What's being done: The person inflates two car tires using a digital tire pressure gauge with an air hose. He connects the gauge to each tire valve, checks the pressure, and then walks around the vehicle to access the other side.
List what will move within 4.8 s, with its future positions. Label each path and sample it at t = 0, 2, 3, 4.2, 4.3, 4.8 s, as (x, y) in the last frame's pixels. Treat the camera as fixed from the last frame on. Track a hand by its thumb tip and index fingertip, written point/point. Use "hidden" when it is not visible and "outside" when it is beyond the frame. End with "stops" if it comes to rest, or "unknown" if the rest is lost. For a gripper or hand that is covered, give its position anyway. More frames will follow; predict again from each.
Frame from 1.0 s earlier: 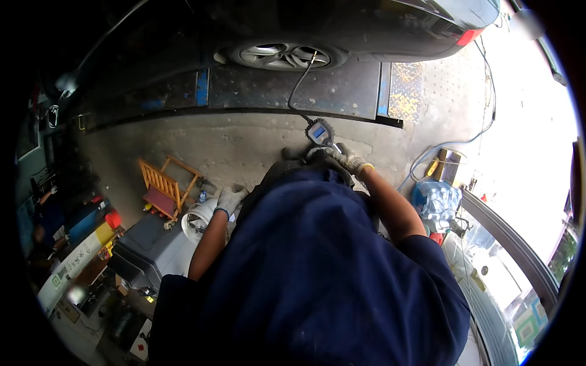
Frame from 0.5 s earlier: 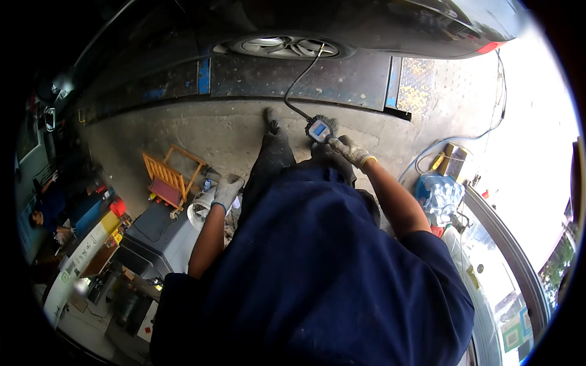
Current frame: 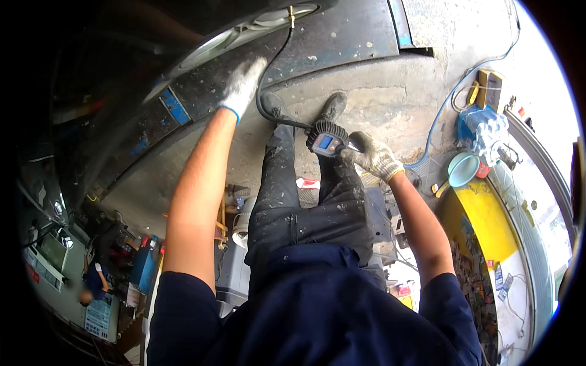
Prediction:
digital tire pressure gauge with black hose: (327, 141) (316, 60) (317, 62) (314, 64) stops
long blue air hose: (440, 114) (428, 126) stops
left hand: (264, 66)/(257, 73) (295, 52)/(302, 57) (303, 50)/(311, 55) stops
right hand: (342, 156)/(353, 140) (300, 71)/(298, 64) (318, 30)/(319, 27) (310, 15)/(302, 16) stops

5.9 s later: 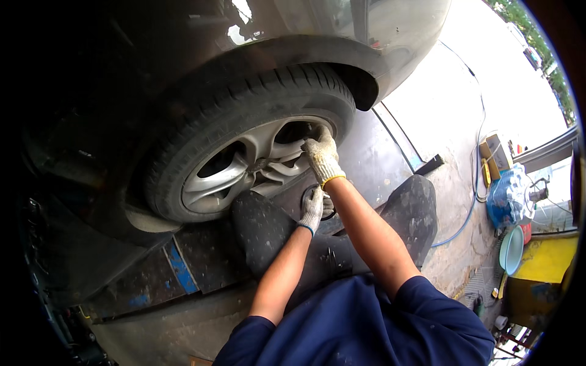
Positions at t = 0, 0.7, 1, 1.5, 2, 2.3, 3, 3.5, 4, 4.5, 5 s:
left hand: (319, 184)/(326, 193) (319, 185)/(326, 193) (318, 185)/(326, 193) (315, 187)/(321, 186) (309, 186)/(314, 186) (301, 186)/(309, 184) (313, 184)/(322, 191) (316, 185)/(326, 193) stops
right hand: (302, 141)/(302, 135) (305, 141)/(313, 130) (300, 140)/(306, 132) (315, 123)/(311, 123) (304, 124)/(301, 128) (298, 122)/(289, 128) (298, 128)/(296, 133) (306, 127)/(305, 131) (314, 123)/(310, 128) (309, 122)/(306, 129) (307, 122)/(301, 127)

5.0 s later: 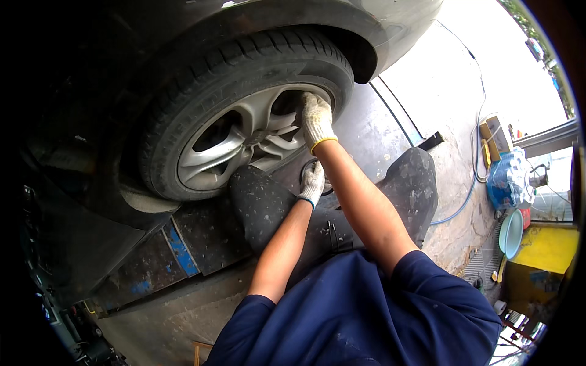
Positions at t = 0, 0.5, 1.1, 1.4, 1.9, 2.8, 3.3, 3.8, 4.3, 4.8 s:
digital tire pressure gauge with black hose: (327, 182) (332, 181) (331, 181) (333, 180) (331, 183) (351, 164) stops
long blue air hose: (471, 191) (471, 191) (471, 191) (471, 191) (471, 191) (484, 190) (488, 190) (484, 188) (482, 189) (480, 191)
left hand: (321, 157)/(328, 166) (328, 156)/(333, 168) (319, 157)/(330, 166) (324, 157)/(333, 167) (325, 158)/(330, 166) (335, 142)/(332, 134) (275, 51)/(257, 45) (261, 61)/(259, 57) (280, 53)/(273, 52) (252, 39)/(247, 39)
right hand: (310, 94)/(304, 99) (318, 92)/(317, 92) (310, 94)/(305, 100) (312, 94)/(312, 99) (313, 94)/(306, 100) (326, 181)/(323, 177) (331, 177)/(328, 177) (328, 179)/(324, 180) (331, 177)/(327, 179) (331, 178)/(329, 176)

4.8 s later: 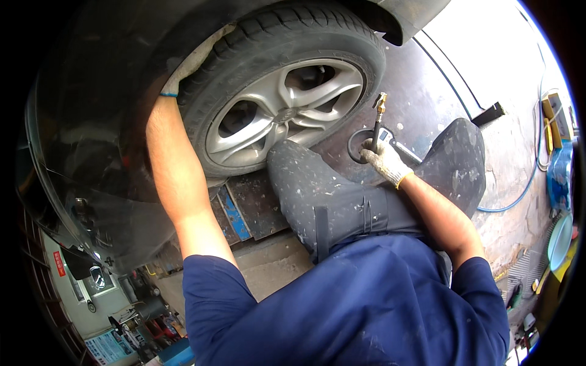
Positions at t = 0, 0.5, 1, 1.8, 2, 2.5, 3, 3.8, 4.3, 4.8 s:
digital tire pressure gauge with black hose: (384, 137) (384, 137) (381, 137) (386, 137) (383, 135) (391, 136) (375, 135) (372, 114) (413, 184) (400, 267)
long blue air hose: (531, 183) (527, 186) (526, 182) (538, 198) (538, 193) (534, 180) (534, 180) (509, 139) (530, 137) (515, 37)
left hand: (227, 33)/(229, 31) (193, 22)/(188, 13) (220, 93)/(238, 86) (530, 49)/outside (440, 83)/(426, 48) (367, 141)/(367, 142) (296, 166)/(298, 162) (300, 202)/(302, 192) (364, 284)/(361, 280) (299, 314)/(305, 313)
right hand: (363, 152)/(363, 150) (365, 150)/(365, 148) (363, 153)/(363, 151) (369, 154)/(368, 148) (364, 144)/(364, 142) (359, 161)/(362, 154) (410, 124)/(413, 116) (403, 132)/(404, 129) (450, 188)/(451, 181) (457, 284)/(445, 246)

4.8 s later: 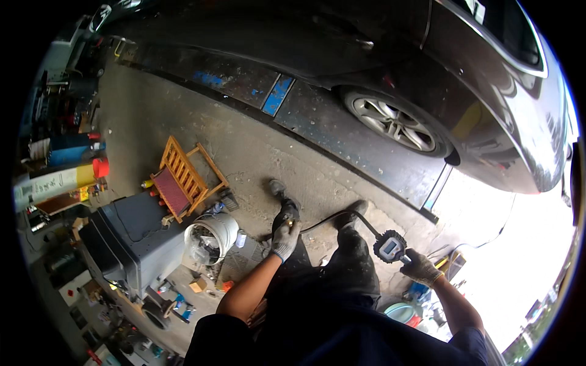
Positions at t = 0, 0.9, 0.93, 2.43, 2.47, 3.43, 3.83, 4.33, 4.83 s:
digital tire pressure gauge with black hose: (390, 247) (169, 107) (164, 102) (63, 85) (64, 84) (71, 63) (74, 65) (80, 66) (91, 66)
long blue air hose: (476, 246) hidden hidden hidden hidden (77, 61) (72, 70) (76, 65) (90, 65)
left hand: (299, 222)/(296, 222) (147, 199)/(152, 199) (146, 195)/(150, 195) (67, 80)/(69, 79) (68, 80)/(70, 79) (75, 64)/(77, 63) (76, 69)/(77, 67) (79, 71)/(81, 71) (89, 70)/(91, 70)
right hand: (404, 269)/(406, 255) (154, 102)/(166, 94) (150, 98)/(161, 90) (65, 82)/(67, 78) (65, 82)/(68, 77) (70, 97)/(76, 97) (72, 126)/(74, 128) (79, 70)/(83, 66) (88, 72)/(92, 69)

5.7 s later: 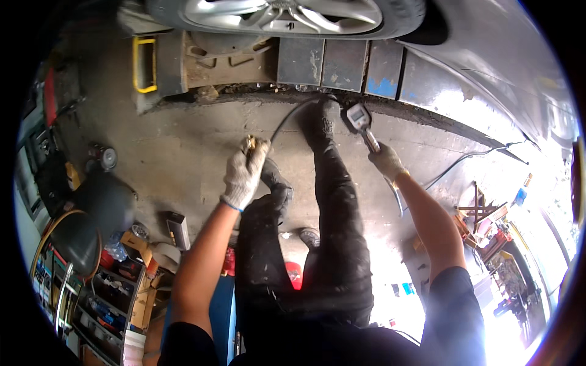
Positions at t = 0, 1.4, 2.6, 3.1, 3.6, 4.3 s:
digital tire pressure gauge with black hose: (358, 116) (327, 76) (341, 77) stops
long blue air hose: (449, 168) (392, 129) stops
left hand: (264, 144)/(266, 146) (299, 95)/(294, 93) (275, 87)/(280, 92) (282, 91)/(285, 98) stops
right hand: (373, 155)/(373, 148) (317, 167)/(313, 160) (291, 24)/(288, 27) (299, 26)/(292, 24) (303, 25)/(291, 28) (290, 44)/(292, 35)

